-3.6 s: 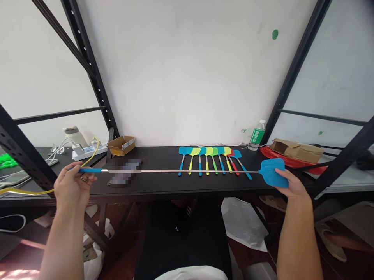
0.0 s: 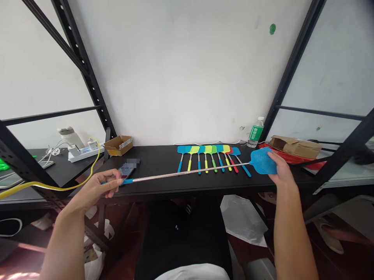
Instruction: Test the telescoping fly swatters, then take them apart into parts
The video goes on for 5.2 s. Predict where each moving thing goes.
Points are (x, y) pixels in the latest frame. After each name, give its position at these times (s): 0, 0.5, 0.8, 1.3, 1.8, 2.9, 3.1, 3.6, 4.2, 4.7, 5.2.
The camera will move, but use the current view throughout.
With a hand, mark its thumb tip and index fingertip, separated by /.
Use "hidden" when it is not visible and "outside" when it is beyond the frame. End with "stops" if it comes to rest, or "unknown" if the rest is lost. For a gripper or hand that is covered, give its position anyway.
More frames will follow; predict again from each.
blue telescoping fly swatter: (190, 172) (185, 170) (183, 171) (181, 171) (182, 170) (189, 168) (188, 166) (188, 172) (191, 169) (197, 170) (163, 163)
left hand: (124, 180)/(117, 183) (125, 179)/(119, 185) (123, 179)/(116, 185) (121, 178)/(113, 186) (124, 177)/(115, 185) (154, 174)/(146, 179) (157, 174)/(149, 179) (169, 174)/(162, 179) (170, 174)/(170, 180) (187, 185)/(187, 185) (160, 175)/(164, 170)
right hand: (268, 153)/(265, 152) (255, 155)/(254, 152) (251, 156)/(251, 152) (247, 156)/(247, 152) (245, 155)/(244, 152) (225, 154)/(225, 151) (221, 154)/(220, 151) (207, 160)/(207, 158) (216, 154)/(212, 154) (193, 167)/(186, 167) (212, 160)/(211, 157)

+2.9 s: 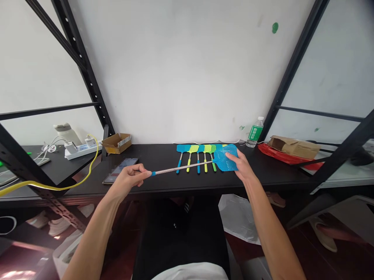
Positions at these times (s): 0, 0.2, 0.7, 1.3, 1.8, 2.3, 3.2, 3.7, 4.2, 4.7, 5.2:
blue telescoping fly swatter: (188, 166) (188, 165) (188, 170) (191, 168) (196, 169) (162, 161) (167, 163) (168, 165) (171, 162) (168, 158) (169, 156)
blue fly swatter (mesh head): (235, 150) (235, 150) (235, 150) (235, 150) (235, 150) (235, 150) (224, 139) (218, 132) (209, 136) (212, 141) (202, 147)
blue handle grip: (247, 171) (247, 171) (247, 171) (247, 171) (247, 171) (247, 171) (236, 174) (230, 176) (214, 184) (207, 188) (189, 203)
silver telescoping rod: (239, 159) (239, 159) (239, 159) (239, 159) (239, 159) (239, 159) (230, 158) (225, 157) (211, 161) (209, 165) (196, 175)
left hand: (153, 172)/(145, 177) (156, 172)/(148, 177) (169, 173)/(161, 178) (170, 172)/(169, 179) (187, 184)/(186, 183) (159, 173)/(163, 168) (166, 179)/(170, 175) (172, 182)/(170, 178) (169, 180)/(171, 176) (174, 183)/(172, 172) (194, 186)/(191, 182)
right hand: (225, 153)/(225, 150) (221, 153)/(220, 150) (207, 158)/(207, 157) (216, 153)/(211, 153) (193, 166)/(186, 166) (212, 159)/(210, 156) unknown

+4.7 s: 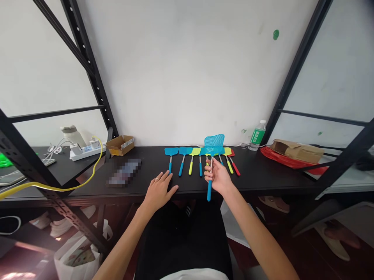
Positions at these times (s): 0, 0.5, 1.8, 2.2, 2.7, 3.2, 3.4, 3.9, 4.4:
blue fly swatter (mesh head): (214, 144) (204, 150) (203, 156) (206, 154) (222, 153) (222, 153) (223, 155) (203, 146) (234, 146)
blue handle grip: (209, 191) (193, 205) (191, 211) (188, 209) (194, 199) (192, 193) (193, 192) (191, 182) (242, 170)
silver telescoping rod: (212, 168) (198, 178) (197, 183) (198, 181) (208, 175) (206, 175) (207, 175) (197, 165) (238, 156)
left hand: (176, 185)/(174, 175) (196, 189)/(193, 185) (195, 185)/(196, 196) (194, 184)/(195, 194) (199, 188)/(203, 197) (199, 190)/(200, 195) (200, 190)/(201, 196) (195, 183)/(198, 182) (181, 174)/(177, 163)
right hand: (212, 158)/(208, 160) (200, 165)/(195, 166) (195, 166)/(195, 172) (197, 164)/(197, 170) (212, 156)/(207, 157) (212, 157)/(206, 159) (213, 158)/(206, 161) (193, 167)/(188, 168) (236, 159)/(238, 154)

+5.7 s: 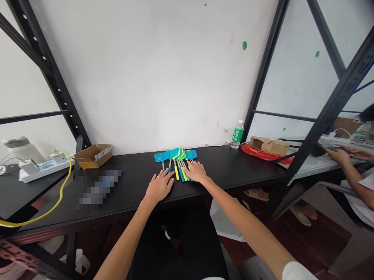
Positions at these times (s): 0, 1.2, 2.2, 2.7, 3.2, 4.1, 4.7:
blue telescoping fly swatter: (162, 164) (131, 172) stops
blue fly swatter (mesh head): (191, 154) (162, 161) (228, 145) (227, 145) (225, 142) (223, 141) (187, 150)
bunch of blue, yellow and green fly swatters: (179, 163) (146, 169) stops
blue handle grip: hidden (170, 187) (207, 178) (209, 180) (211, 183) (171, 173) (172, 173)
silver telescoping rod: hidden (165, 173) (219, 163) (220, 164) (223, 164) (223, 169) (211, 189)
left hand: (173, 178)/(174, 172) (156, 187)/(155, 178) (211, 186)/(205, 170) (214, 185)/(211, 185) (225, 189)/(208, 188) (170, 179)/(170, 168) (189, 163)/(195, 167)
right hand: (182, 167)/(189, 161) (164, 176)/(165, 173) (218, 151)/(216, 161) (216, 148)/(214, 161) (215, 147)/(215, 160) (219, 149)/(216, 153) (193, 163)/(198, 173)

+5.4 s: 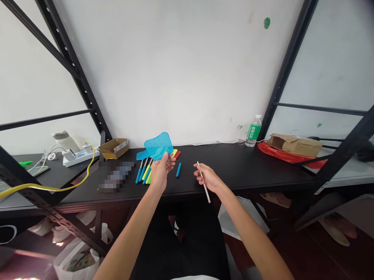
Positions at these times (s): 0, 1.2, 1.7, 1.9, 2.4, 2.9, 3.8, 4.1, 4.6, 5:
blue fly swatter (mesh head): (159, 146) (184, 166) (194, 169) (193, 177) (180, 176) (218, 168) (213, 167) (213, 166) (218, 166) (232, 161)
red fly swatter: (176, 156) (176, 156) (176, 156) (176, 156) (176, 156) (176, 156) (176, 156) (176, 156) (176, 156) (178, 164)
silver telescoping rod: (204, 183) (211, 165) (214, 164) (211, 165) (198, 169) (201, 167) (192, 168) stops
red handle grip: (162, 176) (162, 176) (162, 176) (162, 176) (162, 176) (162, 176) (162, 176) (162, 176) (162, 176) (171, 173)
left hand: (169, 153)/(173, 156) (196, 170)/(193, 177) (204, 177)/(201, 174) (201, 192)/(199, 184) (189, 177)/(194, 176) (211, 179)/(213, 174) (192, 179)/(196, 175) (185, 175)/(186, 171) (165, 176)/(159, 177) (171, 175)/(166, 181)
right hand: (195, 167)/(195, 166) (211, 168)/(208, 164) (214, 168)/(211, 165) (210, 169)/(207, 165) (206, 159)/(201, 161) (231, 165)/(229, 157) (222, 168)/(218, 165) (223, 166)/(220, 164) (227, 162)/(224, 161) (224, 162)/(220, 160)

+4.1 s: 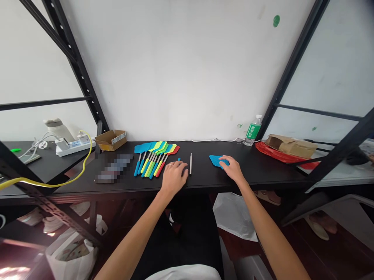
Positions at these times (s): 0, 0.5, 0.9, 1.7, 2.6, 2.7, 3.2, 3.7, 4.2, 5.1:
blue fly swatter (mesh head): (217, 160) (223, 160) (238, 155) (238, 155) (238, 155) (238, 155) (238, 155) (238, 155) (238, 155) hidden
red fly swatter: (167, 159) (167, 159) (173, 158) (222, 156) (226, 155) (228, 157) (227, 158) (232, 157) (239, 153) (221, 153)
red handle grip: (161, 170) (161, 170) (172, 166) (220, 169) (221, 171) (221, 175) (225, 174) (230, 181) (182, 159) (179, 162)
left hand: (184, 169)/(186, 165) (164, 169)/(158, 170) (170, 168)/(164, 174) (216, 175)/(210, 185) (219, 177)/(211, 188) (218, 179)/(211, 190) (220, 177)/(215, 195) (222, 186)/(219, 206) (181, 165)/(175, 178) (202, 171)/(196, 179)
right hand: (222, 162)/(219, 160) (226, 159)/(223, 157) (223, 158)/(220, 156) (221, 150)/(223, 150) (227, 144)/(227, 149) (229, 142)/(227, 150) (228, 141)/(228, 151) (236, 140)/(235, 149) (242, 140)/(242, 149) (223, 146)/(222, 149)

